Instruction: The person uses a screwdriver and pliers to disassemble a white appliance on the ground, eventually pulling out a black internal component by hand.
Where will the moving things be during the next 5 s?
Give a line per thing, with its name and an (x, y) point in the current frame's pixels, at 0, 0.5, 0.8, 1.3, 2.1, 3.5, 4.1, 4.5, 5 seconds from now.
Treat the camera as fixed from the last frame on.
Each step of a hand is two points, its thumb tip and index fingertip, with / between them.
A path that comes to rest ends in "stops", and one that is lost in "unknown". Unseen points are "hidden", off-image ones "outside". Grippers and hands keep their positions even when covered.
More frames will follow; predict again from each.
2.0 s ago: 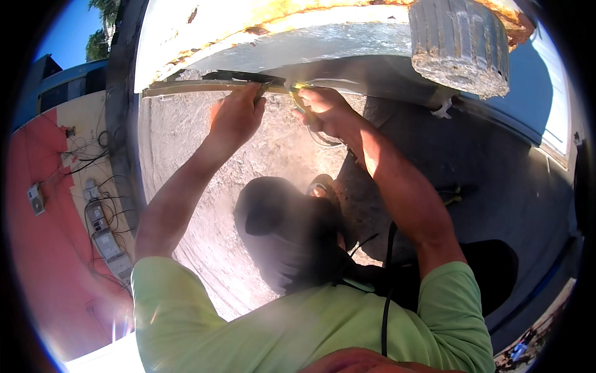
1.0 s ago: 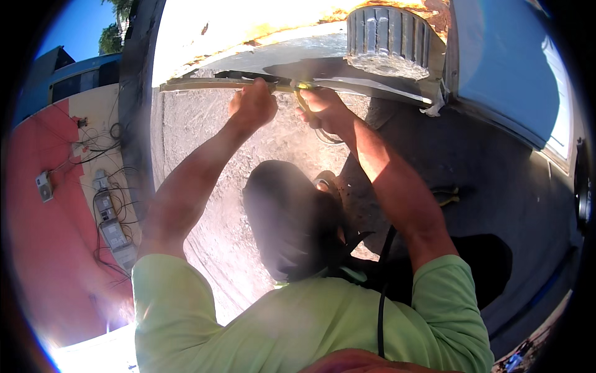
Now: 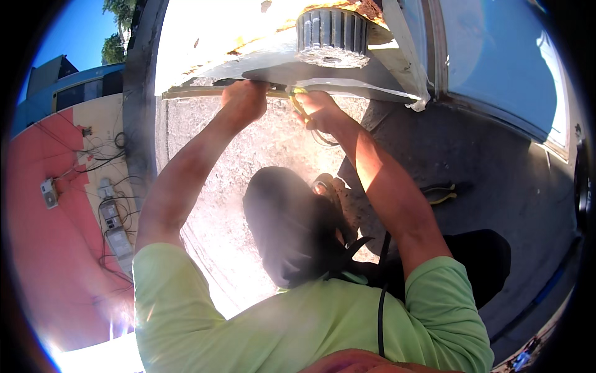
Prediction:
yellow and black screwdriver: (267, 89) (266, 89) (270, 90) (284, 90) (294, 134) (309, 100) stops
yellow-handled pliers: (298, 101) (301, 102) (301, 101) (305, 92) (314, 98) (364, 112) stops
left hand: (262, 92)/(265, 89) (261, 91)/(264, 87) (265, 91)/(264, 87) (284, 97)/(282, 98) (292, 143)/(292, 147) (331, 113)/(323, 103) (305, 95)/(315, 93) (313, 93)/(319, 95) (314, 98)/(320, 100)
right hand: (296, 94)/(296, 99) (298, 97)/(298, 104) (296, 100)/(299, 108) (299, 99)/(302, 106) (312, 107)/(316, 107) (312, 105)/(319, 104) (311, 114)/(316, 105) (321, 107)/(329, 98) (315, 113)/(322, 106)

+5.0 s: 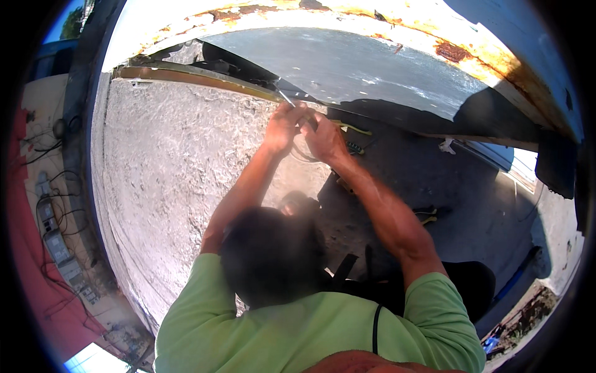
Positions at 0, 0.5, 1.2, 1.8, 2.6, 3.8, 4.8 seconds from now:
right hand: (299, 123)/(305, 116) (297, 128)/(307, 119) (290, 114)/(289, 121) (307, 113)/(302, 128) (302, 108)/(314, 116) (308, 108)/(303, 121) (302, 113)/(300, 130)

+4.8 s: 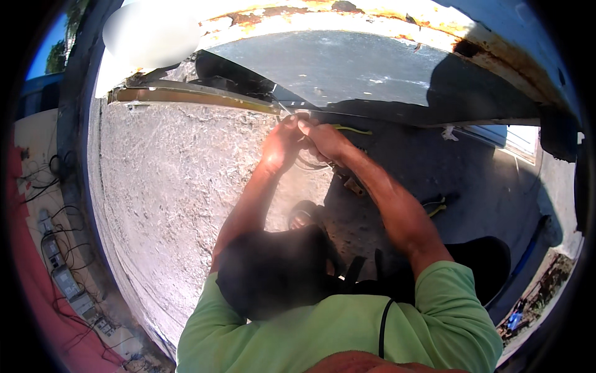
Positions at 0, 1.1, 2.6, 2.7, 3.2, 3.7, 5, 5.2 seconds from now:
yellow and black screwdriver: (297, 122) (288, 134) (280, 178) stops
yellow-handled pliers: (346, 130) (346, 130) (335, 137) (329, 141) (309, 128) (306, 117) (300, 131) (295, 125)
left hand: (291, 116)/(305, 117) (284, 121)/(293, 125) (276, 164)/(273, 160) (275, 160)/(272, 155) (296, 112)/(305, 111) (297, 109)/(302, 104) (290, 109)/(296, 117) (286, 107)/(294, 115)
right hand: (301, 122)/(301, 140) (291, 127)/(291, 149) (348, 150)/(352, 132) (341, 155)/(345, 142) (312, 140)/(310, 123) (311, 129)/(317, 112) (293, 145)/(291, 147) (289, 145)/(288, 147)

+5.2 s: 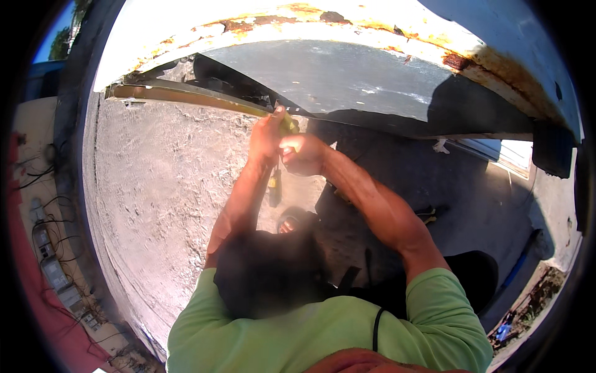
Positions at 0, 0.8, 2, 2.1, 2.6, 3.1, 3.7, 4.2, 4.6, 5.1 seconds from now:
yellow and black screwdriver: (273, 182) (273, 182) (273, 182) (273, 182) (273, 182) (273, 182) (274, 189) (293, 175) (309, 128) (305, 124)
yellow-handled pliers: (290, 131) (325, 164) (332, 165) stops
left hand: (282, 111)/(290, 120) (225, 123)/(230, 117) (184, 75)/(201, 73) (192, 71)/(210, 67) (181, 48)/(184, 29) (185, 59)/(177, 36) (191, 54)/(190, 30) (194, 55)/(196, 33) (192, 52)/(192, 37) (190, 53)/(187, 38)
right hand: (283, 150)/(281, 152) (326, 175)/(334, 159) (265, 102)/(262, 97) (273, 107)/(270, 102) (333, 182)/(335, 167) (337, 199)/(341, 189) (276, 209)/(272, 195) (306, 185)/(299, 169) (323, 145)/(321, 128) (316, 137)/(314, 120)

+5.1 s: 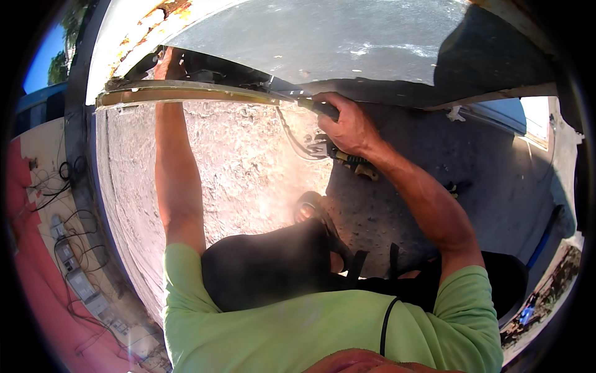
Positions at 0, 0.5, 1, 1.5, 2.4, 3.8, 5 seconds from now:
yellow and black screwdriver: (308, 104) (284, 111) (285, 112) (286, 113) (288, 108) stops
right hand: (322, 117)/(317, 99) (292, 125)/(289, 110) (295, 125)/(292, 110) (287, 126)/(292, 111) (291, 118)/(293, 110) (291, 107)/(290, 101) (282, 109)/(288, 105)

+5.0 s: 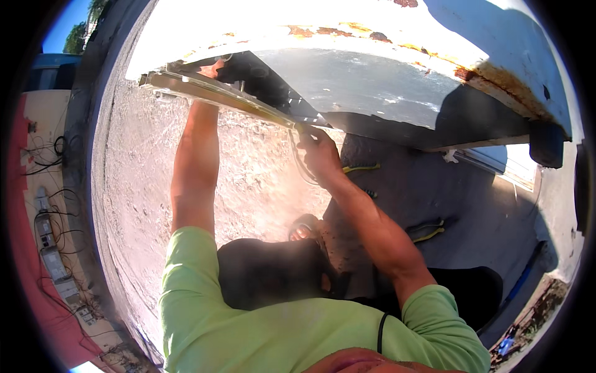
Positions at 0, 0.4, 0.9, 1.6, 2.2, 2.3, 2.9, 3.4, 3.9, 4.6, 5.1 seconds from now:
yellow and black screwdriver: (301, 130) (317, 133) (366, 230) (168, 226) (158, 147) (161, 141) (175, 164) (153, 149) (169, 93) (212, 135) (204, 124)
black compressor: (251, 77) (280, 62) (272, 58) (260, 53) (260, 53) (260, 53) (260, 53) (260, 53) (260, 53) (262, 64) (258, 50)
left hand: (224, 56)/(218, 47) (235, 50)/(229, 43) (219, 111)/(225, 111) (163, 242)/(182, 235) (151, 146)/(163, 154) (155, 141)/(166, 147) (170, 160)/(182, 168) (145, 150)/(153, 160) (157, 94)/(173, 102) (249, 34)/(266, 39) (254, 24)/(273, 15)
right hand: (299, 132)/(303, 129) (319, 143)/(320, 135) (357, 238)/(358, 231) (140, 274)/(154, 240) (169, 30)/(183, 32) (193, 21)/(207, 22) (226, 25)/(244, 25) (156, 108)/(172, 117) (175, 93)/(186, 107) (206, 133)/(210, 137) (195, 125)/(206, 123)

